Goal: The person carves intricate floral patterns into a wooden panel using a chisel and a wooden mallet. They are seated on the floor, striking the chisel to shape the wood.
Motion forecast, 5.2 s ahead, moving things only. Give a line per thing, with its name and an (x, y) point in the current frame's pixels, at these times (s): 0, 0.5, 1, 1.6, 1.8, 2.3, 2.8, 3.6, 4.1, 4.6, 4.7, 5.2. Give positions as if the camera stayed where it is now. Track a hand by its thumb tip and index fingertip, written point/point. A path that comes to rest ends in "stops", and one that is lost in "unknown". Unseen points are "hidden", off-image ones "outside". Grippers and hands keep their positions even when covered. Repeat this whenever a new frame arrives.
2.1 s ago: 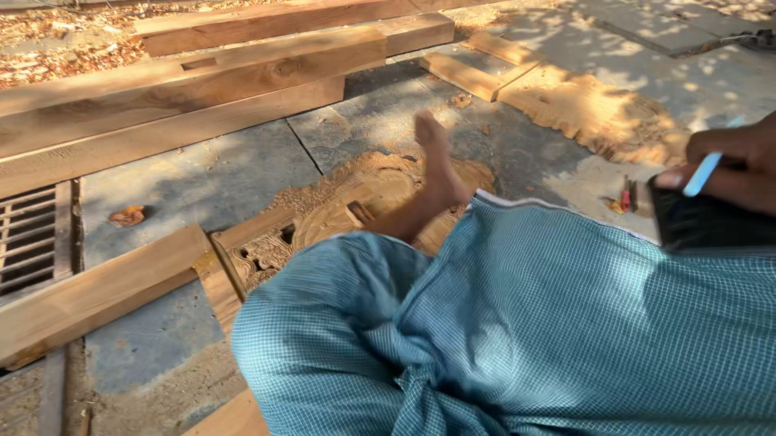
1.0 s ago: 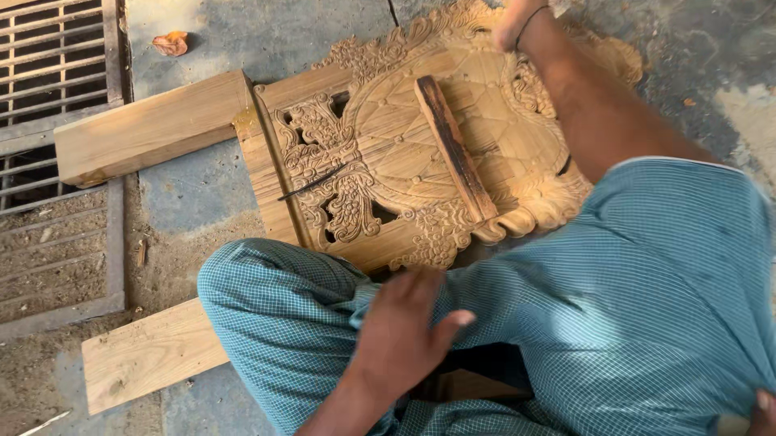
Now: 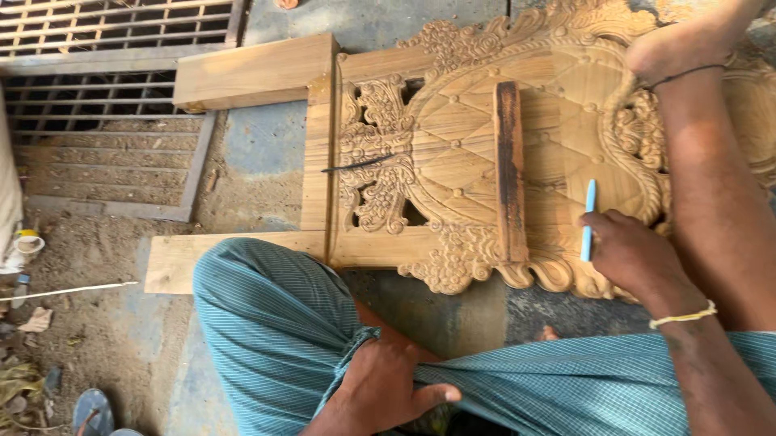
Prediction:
thin metal chisel: (360, 163) (364, 175) (351, 183) (407, 231) (419, 235) (424, 227) (429, 218) (449, 214) (470, 213) (499, 237) stops
wooden block mallet: (510, 172) (503, 159) (542, 192) (568, 157) (552, 161) (436, 184) (452, 154) (501, 173) (535, 191) (572, 250) (610, 278) (568, 320)
left hand: (457, 396)/(438, 355) (340, 193)/(343, 183) (374, 203)/(374, 197) (434, 236)/(425, 235) (443, 243)/(435, 244) (445, 248)/(441, 251) (445, 241)/(439, 237) (458, 239)/(453, 234) (466, 240)/(468, 229) (475, 252)/(502, 251) (480, 259)/(496, 259) (487, 285)/(492, 278)
right hand: (597, 244)/(583, 219) (485, 235)/(531, 201) (568, 253)/(532, 237) (538, 235)/(548, 223) (533, 241)/(538, 231) (492, 242)/(508, 210) (510, 208)/(511, 168) (537, 216)/(549, 183) (556, 247)/(575, 220) (581, 309)/(604, 310) (581, 316)/(606, 320) (555, 375)/(561, 381)

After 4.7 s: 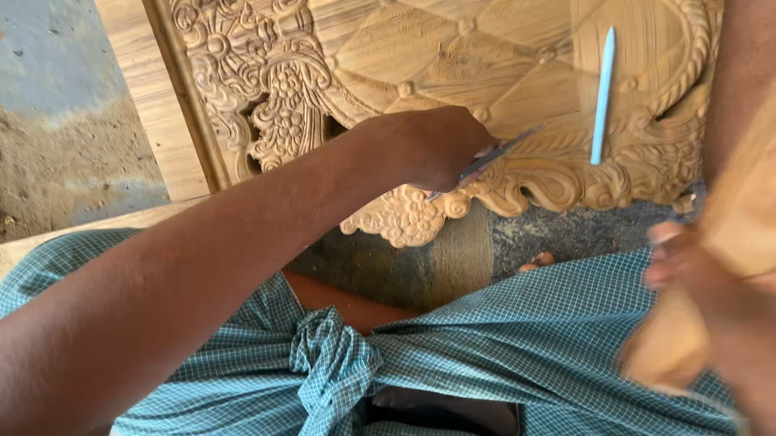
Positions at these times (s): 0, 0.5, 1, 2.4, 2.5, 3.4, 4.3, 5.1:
thin metal chisel: (485, 160) (489, 163) (494, 167) (472, 133) (466, 126) (382, 142) hidden (473, 149)
wooden block mallet: (721, 248) (614, 290) (657, 274) (712, 119) (729, 147) (557, 41) (482, 212) (729, 234)
left hand: (453, 185)/(475, 175) (471, 229)/(473, 209) (454, 182)/(491, 180) (436, 167)/(470, 144) (428, 159)/(461, 146) (393, 168)/(383, 153) (388, 203)/(376, 193) (440, 159)/(475, 149)
right hand: (626, 268)/(654, 259) (576, 331)/(579, 326) (618, 326)/(614, 313) (632, 237)/(661, 196) (626, 211)/(658, 165) (518, 137)/(539, 46) (459, 237)/(424, 183) (639, 320)/(666, 294)

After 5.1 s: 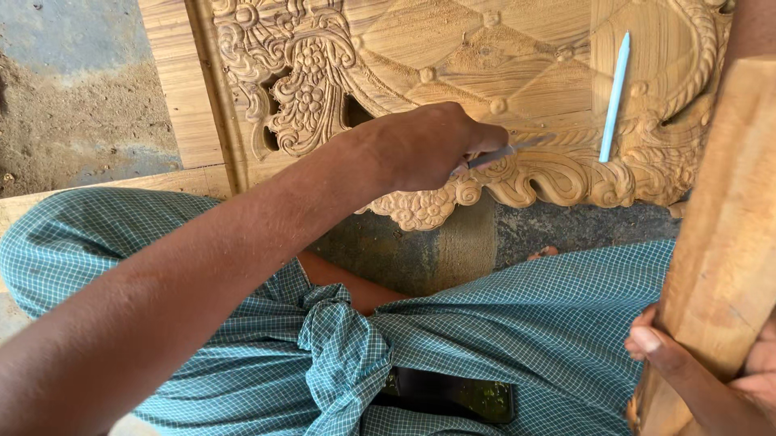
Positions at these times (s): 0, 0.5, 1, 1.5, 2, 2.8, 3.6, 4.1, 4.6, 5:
thin metal chisel: (492, 155) (497, 199) (499, 159) (449, 119) (400, 139) (367, 200) (412, 138) (488, 127) (523, 123) (443, 134)
wooden block mallet: (721, 248) (679, 270) (635, 221) (602, 106) (496, 109) (459, 176) (541, 113) (671, 162) (668, 253) (629, 265)
left hand: (460, 163)/(493, 156) (478, 191)/(487, 203) (456, 160)/(495, 150) (421, 149)/(434, 137) (405, 152)/(402, 138) (404, 185)/(392, 179) (414, 153)/(410, 143) (443, 148)/(469, 139) (486, 147)/(481, 145) (435, 157)/(431, 144)
right hand: (638, 326)/(662, 304) (593, 337)/(609, 318) (620, 273)/(640, 238) (626, 184)/(627, 135) (524, 144)/(538, 72) (510, 213)/(509, 147) (567, 209)/(577, 147) (614, 269)/(633, 232) (636, 302)/(647, 279) (605, 306)/(613, 273)

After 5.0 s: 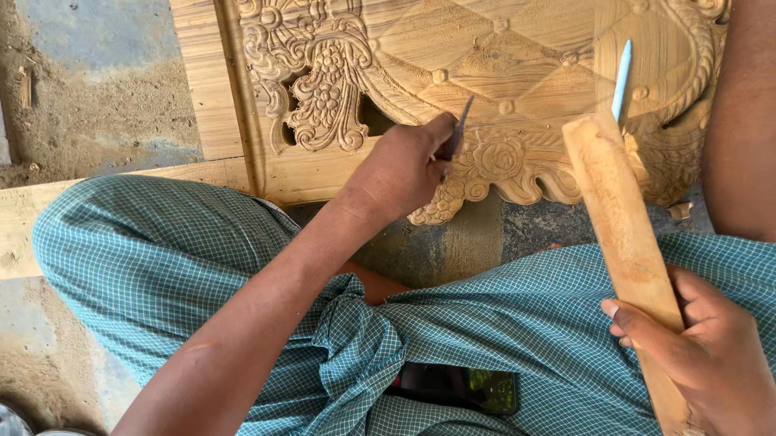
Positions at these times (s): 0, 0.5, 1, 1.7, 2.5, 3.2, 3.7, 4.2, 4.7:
thin metal chisel: (456, 138) (460, 129) (466, 125) (400, 161) (422, 141) (425, 147) (441, 135) (471, 137) (517, 172)
wooden block mallet: (638, 272) (722, 154) (733, 88) (490, 98) (553, 124) (645, 103) (566, 98) (616, 136) (643, 248)
left hand: (447, 160)/(444, 148) (455, 159)/(450, 147) (459, 162)/(455, 146) (414, 179)/(409, 174) (431, 163)/(424, 149) (431, 163)/(428, 150) (442, 157)/(436, 143) (465, 161)/(467, 148) (488, 179)/(506, 181)
right hand: (613, 313)/(622, 281) (633, 200)/(641, 186) (602, 158)/(610, 110) (526, 158)/(529, 104) (576, 208)/(604, 140) (613, 184)/(641, 81) (594, 164)/(599, 104) (616, 194)/(628, 131) (610, 310)/(631, 266)

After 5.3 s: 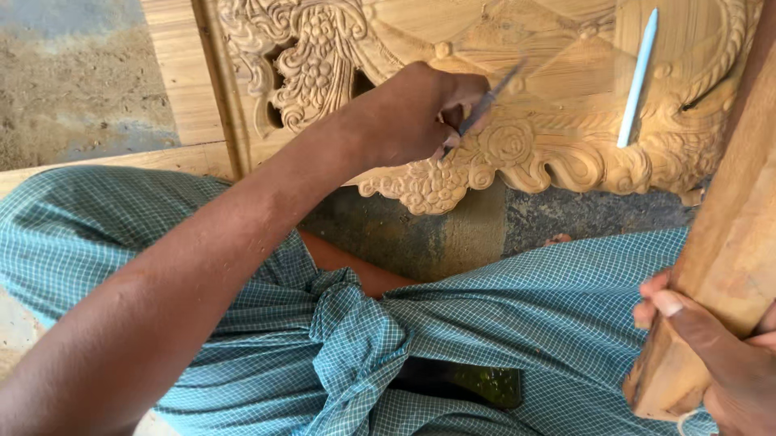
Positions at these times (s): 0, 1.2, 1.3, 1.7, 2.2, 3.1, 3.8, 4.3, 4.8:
thin metal chisel: (480, 110) (511, 183) (512, 175) (491, 133) (422, 108) (366, 147) (447, 122) (464, 127) (501, 146)
wooden block mallet: (727, 236) (699, 264) (714, 312) (758, 173) (732, 43) (458, 90) (641, 161) (739, 196) (709, 218)
left hand: (453, 135)/(469, 128) (472, 184)/(483, 192) (481, 185)/(489, 193) (451, 155)/(478, 148) (406, 144)/(415, 129) (375, 161)/(367, 143) (432, 153)/(434, 133) (436, 156)/(449, 142) (459, 158)/(487, 157)
right hand: (665, 300)/(666, 283) (666, 307)/(667, 303) (664, 301)/(669, 299) (671, 242)/(684, 224) (611, 119)/(633, 77) (491, 161)/(497, 53) (583, 251)/(603, 186) (709, 211)/(686, 207) (636, 282)/(640, 280)

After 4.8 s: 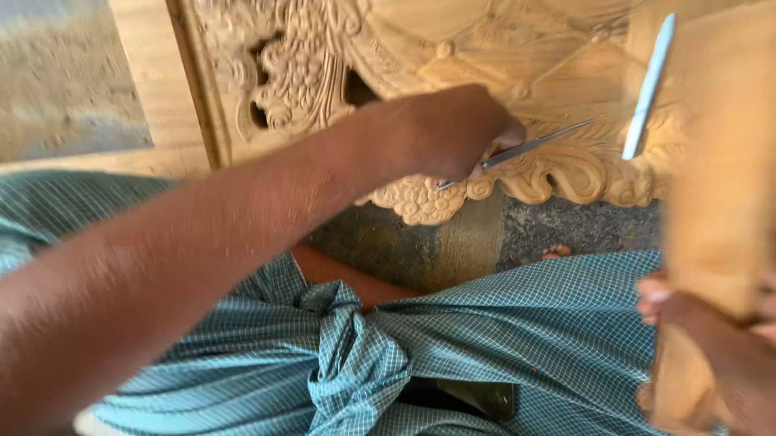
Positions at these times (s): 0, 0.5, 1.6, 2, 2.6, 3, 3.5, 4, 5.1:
thin metal chisel: (512, 153) (511, 193) (433, 149) (398, 169) (412, 163) (421, 159) (453, 137) (507, 136) (562, 232)
wooden block mallet: (715, 224) (692, 282) (663, 304) (651, 314) (601, 216) (599, 125) (754, 124) (743, 170) (610, 315)
left hand: (469, 164)/(497, 163) (489, 185)/(490, 198) (432, 159)/(432, 150) (433, 170)/(415, 164) (436, 178)/(430, 182) (444, 172)/(431, 165) (453, 166)/(452, 156) (481, 159)/(488, 158) (509, 213)/(510, 211)
right hand: (642, 286)/(645, 284) (620, 320)/(648, 312) (610, 324)/(627, 305) (600, 350)/(622, 313) (616, 266)/(605, 156) (650, 218)/(700, 130) (691, 184)/(726, 100) (669, 221)/(661, 216) (561, 378)/(586, 344)

